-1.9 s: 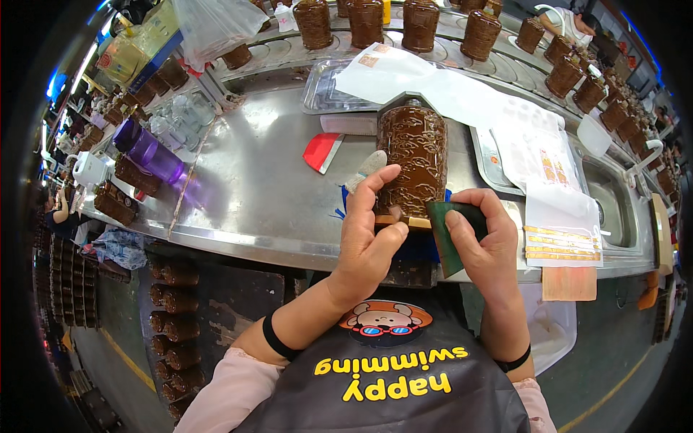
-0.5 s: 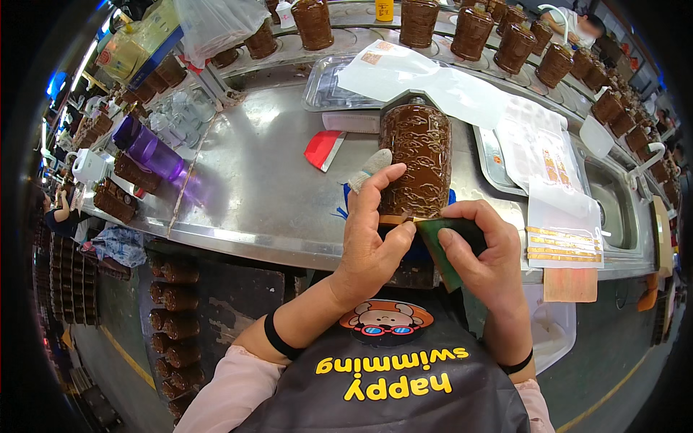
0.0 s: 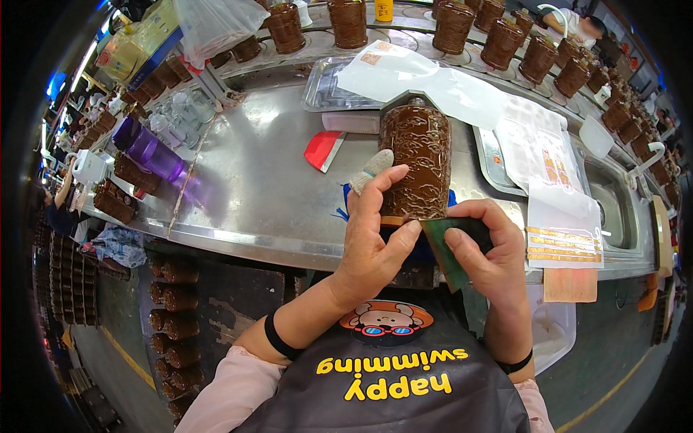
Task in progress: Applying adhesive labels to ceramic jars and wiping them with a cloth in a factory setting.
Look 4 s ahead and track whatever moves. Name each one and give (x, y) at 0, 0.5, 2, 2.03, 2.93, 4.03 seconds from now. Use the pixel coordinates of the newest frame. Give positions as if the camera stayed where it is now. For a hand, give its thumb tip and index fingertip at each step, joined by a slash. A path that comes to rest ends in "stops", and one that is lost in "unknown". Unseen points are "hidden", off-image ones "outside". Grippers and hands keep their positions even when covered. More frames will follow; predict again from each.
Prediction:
dark green scraper: (453, 246) (459, 249) (455, 248) (455, 248) (464, 225) (460, 238)
left hand: (412, 227)/(401, 174) (421, 231)/(402, 171) (408, 234)/(402, 173) (407, 233)/(402, 173) (407, 226)/(398, 163) (394, 223)/(391, 168)
right hand: (450, 235)/(451, 216) (458, 239)/(462, 221) (454, 234)/(456, 216) (454, 233)/(456, 215) (458, 231)/(459, 209) (459, 224)/(459, 209)

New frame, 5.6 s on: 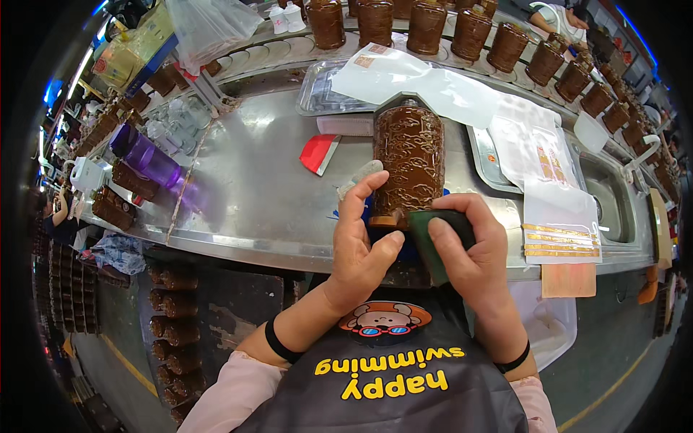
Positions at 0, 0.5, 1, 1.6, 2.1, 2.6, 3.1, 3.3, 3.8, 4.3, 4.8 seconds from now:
dark green scraper: (436, 240) (450, 233) (450, 233) (451, 232) (451, 233) (452, 233) (454, 234) (453, 220) (443, 222) stops
left hand: (396, 237)/(381, 175) (402, 221)/(385, 169) (387, 222)/(375, 164) (396, 220)/(381, 175) (386, 245)/(401, 225) (387, 245)/(387, 221) (406, 242)/(423, 235) (382, 244)/(393, 236) (404, 220)/(403, 177) (393, 224)/(373, 171) (408, 215)/(406, 165)
right hand: (438, 222)/(440, 206) (452, 215)/(454, 204) (451, 215)/(454, 204) (452, 215)/(455, 204) (451, 216)/(455, 204) (452, 216)/(454, 203) (455, 215)/(455, 198) (449, 210)/(454, 186) (443, 213)/(447, 191) (443, 213)/(447, 192) (448, 215)/(453, 192)

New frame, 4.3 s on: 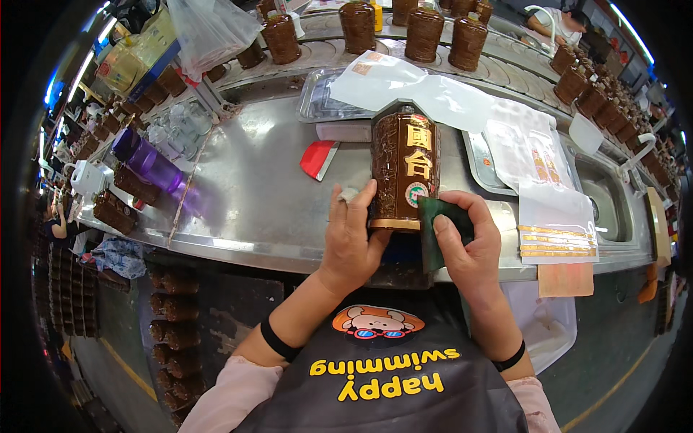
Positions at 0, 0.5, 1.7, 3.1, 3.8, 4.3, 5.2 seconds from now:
brown embossed ceramic jar: (405, 168) (408, 166) (403, 169) (402, 170) (408, 170) (405, 168) (341, 239)
dark green scraper: (441, 228) (444, 229) (444, 237) (443, 266) (469, 245) (469, 230) hidden
left hand: (392, 230)/(371, 179) (406, 221)/(404, 173) (398, 225)/(377, 176) (383, 224)/(363, 178) (403, 235)/(379, 182) (392, 173)/(394, 141) (258, 172)/(273, 167)
right hand: (440, 219)/(443, 198) (444, 221)/(449, 199) (443, 229)/(448, 206) (442, 267)/(444, 248) (454, 253)/(463, 233) (468, 230)/(470, 207) (406, 249)/(389, 218)

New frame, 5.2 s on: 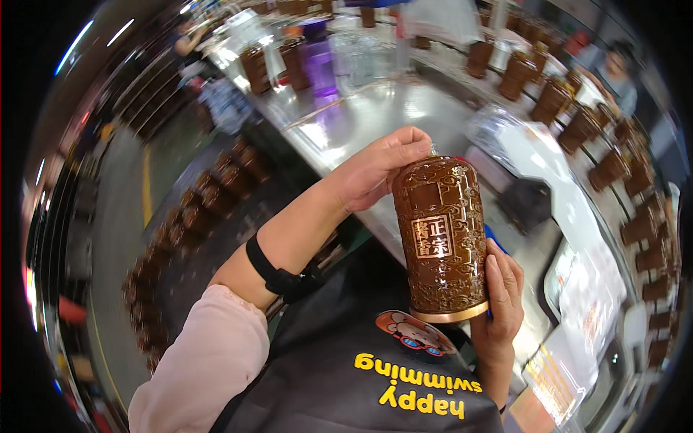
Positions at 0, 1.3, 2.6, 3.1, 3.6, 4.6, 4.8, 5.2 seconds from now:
brown embossed ceramic jar: (441, 238) (172, 262) hidden hidden hidden hidden hidden hidden
brown embossed ceramic jar: (295, 64) (295, 64) (295, 64) (290, 66) (307, 131) (509, 255) (506, 242) (501, 228)
left hand: (424, 142)/(433, 148) (162, 258)/(159, 262) (270, 41)/(267, 39) (280, 41)/(274, 43) (269, 66)/(290, 68) (522, 172)/(528, 201) (518, 164)/(528, 194) (476, 258)/(484, 203)
right hand: (472, 285)/(487, 253) (371, 178)/(369, 157) (492, 201)/(490, 177) (513, 242)/(514, 221) (421, 253)/(439, 201) (499, 309)/(535, 282) (501, 292)/(538, 266) (486, 294)/(523, 262)

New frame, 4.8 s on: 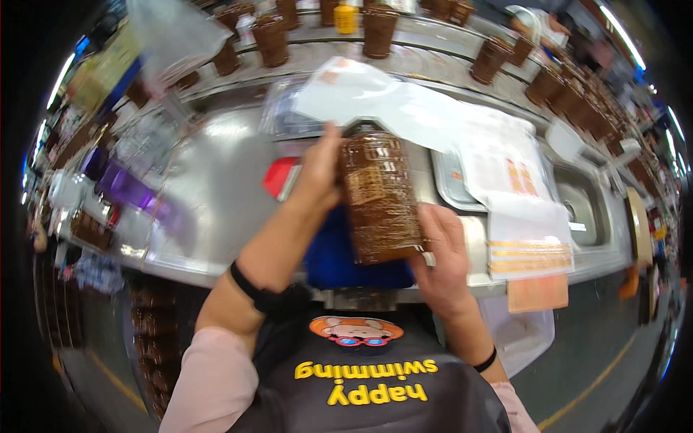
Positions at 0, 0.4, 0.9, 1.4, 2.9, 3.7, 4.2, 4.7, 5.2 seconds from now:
brown embossed ceramic jar: (380, 197) (357, 201) (350, 201) (348, 200) (370, 211) (377, 207) (374, 199) stops
gold label strip: (531, 267) (531, 267) (528, 271) (522, 276) hidden (433, 244) (376, 262) stops
left hand: (332, 122)/(365, 138) (356, 253)/(322, 197) (336, 255)/(320, 208) (333, 255)/(313, 208) (366, 273)/(333, 223) (400, 298)/(387, 209) (366, 277)/(356, 265) (357, 258)/(342, 261) (351, 255)/(336, 260)
right hand: (409, 251)/(421, 207) (394, 274)/(400, 227) (537, 287)/(535, 273) (527, 284)/(529, 272) (580, 230)/(579, 227) (446, 257)/(451, 247) (401, 274)/(411, 265) (400, 265)/(412, 260) (396, 265)/(410, 261)

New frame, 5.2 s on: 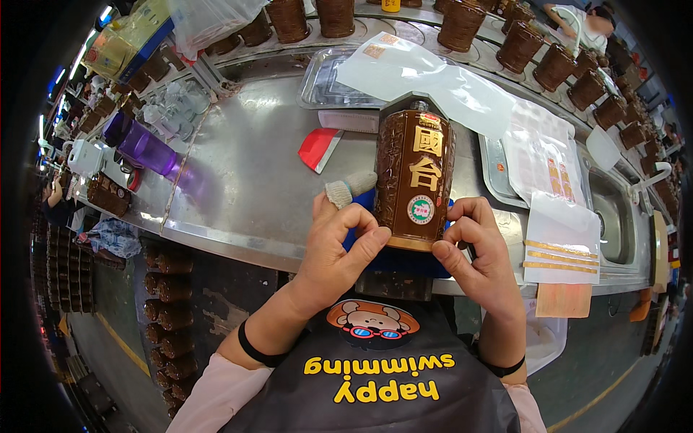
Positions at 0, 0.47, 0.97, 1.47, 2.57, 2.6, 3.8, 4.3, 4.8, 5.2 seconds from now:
left hand: (387, 233)/(370, 238) (385, 236)/(367, 241) (386, 237)/(367, 240) (386, 237)/(368, 241) (388, 241)/(369, 244) (387, 241)/(368, 244) (355, 230)/(350, 222) (369, 262)/(367, 236) (372, 264)/(372, 232) (371, 269)/(369, 234)
right hand: (433, 249)/(446, 247) (431, 252)/(447, 251) (431, 254)/(446, 251) (429, 252)/(447, 251) (432, 256)/(449, 253) (432, 256)/(449, 253) (441, 250)/(460, 252) stops

